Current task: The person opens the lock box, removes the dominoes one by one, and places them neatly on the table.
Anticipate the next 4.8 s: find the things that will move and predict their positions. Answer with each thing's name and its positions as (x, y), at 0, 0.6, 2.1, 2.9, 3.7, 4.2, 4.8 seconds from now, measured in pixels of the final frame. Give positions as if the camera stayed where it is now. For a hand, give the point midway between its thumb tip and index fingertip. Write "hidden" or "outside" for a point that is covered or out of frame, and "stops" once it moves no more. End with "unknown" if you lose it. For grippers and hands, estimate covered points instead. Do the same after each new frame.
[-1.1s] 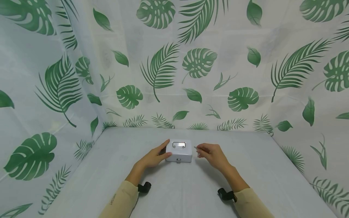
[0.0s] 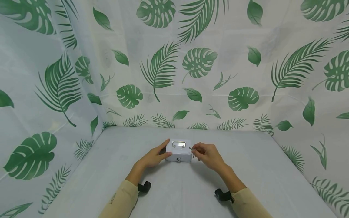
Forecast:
bunch of small silver keys: (193, 152) (187, 156) (180, 161) (178, 162) stops
right hand: (197, 151) (192, 156) (186, 161) (183, 164) stops

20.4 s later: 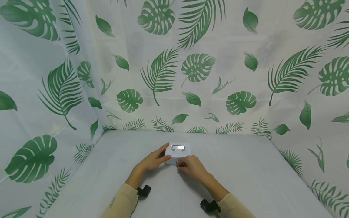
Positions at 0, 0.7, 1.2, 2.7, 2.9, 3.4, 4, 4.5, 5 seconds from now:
right hand: (183, 168) (184, 167) (183, 167) (186, 168) (186, 168) (186, 167) (187, 146) (189, 151) (191, 151)

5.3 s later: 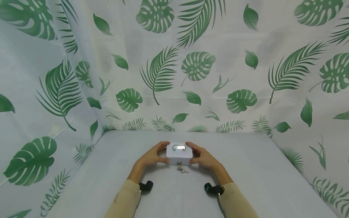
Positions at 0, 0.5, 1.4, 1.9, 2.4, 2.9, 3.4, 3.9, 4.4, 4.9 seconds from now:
left hand: (176, 151) (175, 152) (175, 145) (175, 144) (175, 140) (174, 138) stops
right hand: (193, 151) (193, 151) (195, 146) (196, 144) (196, 142) (197, 140) stops

